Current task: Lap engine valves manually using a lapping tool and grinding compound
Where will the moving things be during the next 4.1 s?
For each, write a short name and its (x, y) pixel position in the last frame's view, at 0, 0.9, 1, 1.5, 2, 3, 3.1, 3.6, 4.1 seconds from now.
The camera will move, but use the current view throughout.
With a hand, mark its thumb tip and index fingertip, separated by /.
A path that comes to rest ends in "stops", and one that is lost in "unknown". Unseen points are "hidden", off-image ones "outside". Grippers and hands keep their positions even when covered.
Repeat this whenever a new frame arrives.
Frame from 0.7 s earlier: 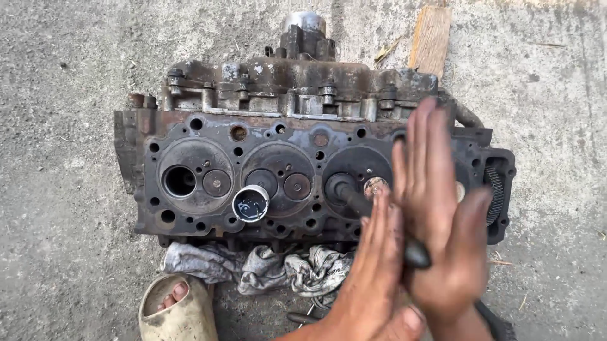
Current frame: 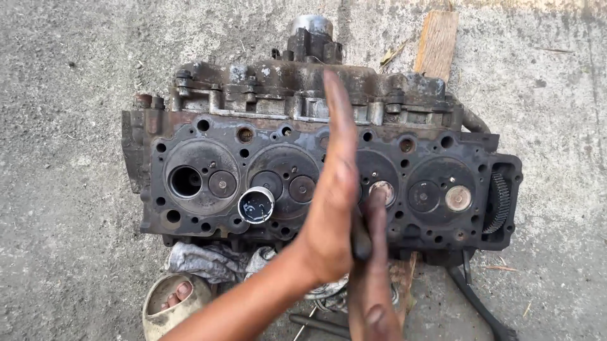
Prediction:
dark valve lapping tool: (358, 229) (380, 237) (346, 234) (351, 234) (353, 240) (382, 220) (375, 229) (391, 224) (393, 225)
left hand: (344, 167)/(343, 86) (373, 253)/(382, 168) (336, 183)/(356, 108) (364, 205)/(356, 117) (345, 189)/(353, 118) (305, 272)/(317, 240) (288, 300)/(299, 275) (290, 322)/(297, 297) (293, 318)/(299, 296)
right hand: (369, 247)/(373, 195) (417, 219)/(399, 135) (377, 271)/(366, 181) (381, 245)/(370, 176) (370, 243)/(369, 178) (373, 237)/(377, 183) (371, 243)/(359, 196) (378, 228)/(374, 203) (380, 226)/(376, 206)

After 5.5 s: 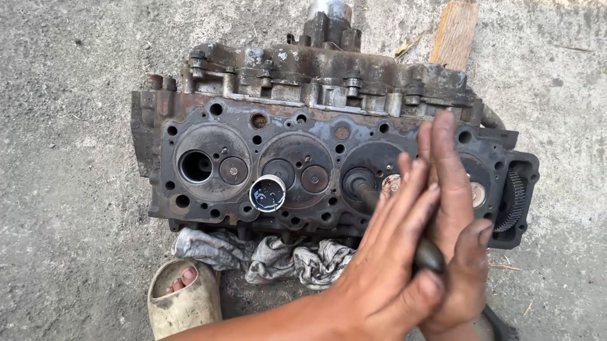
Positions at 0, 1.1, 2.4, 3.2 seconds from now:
dark valve lapping tool: (403, 232) (427, 281) (465, 339) (452, 340)
stained grey-white rag: (322, 264) (322, 264) (392, 250) (372, 263)
left hand: (417, 268)/(423, 174) (292, 307)/(296, 274) (357, 213)/(353, 215) (362, 214)/(355, 209)
right hand: (456, 253)/(429, 151) (434, 261)/(427, 289) outside outside

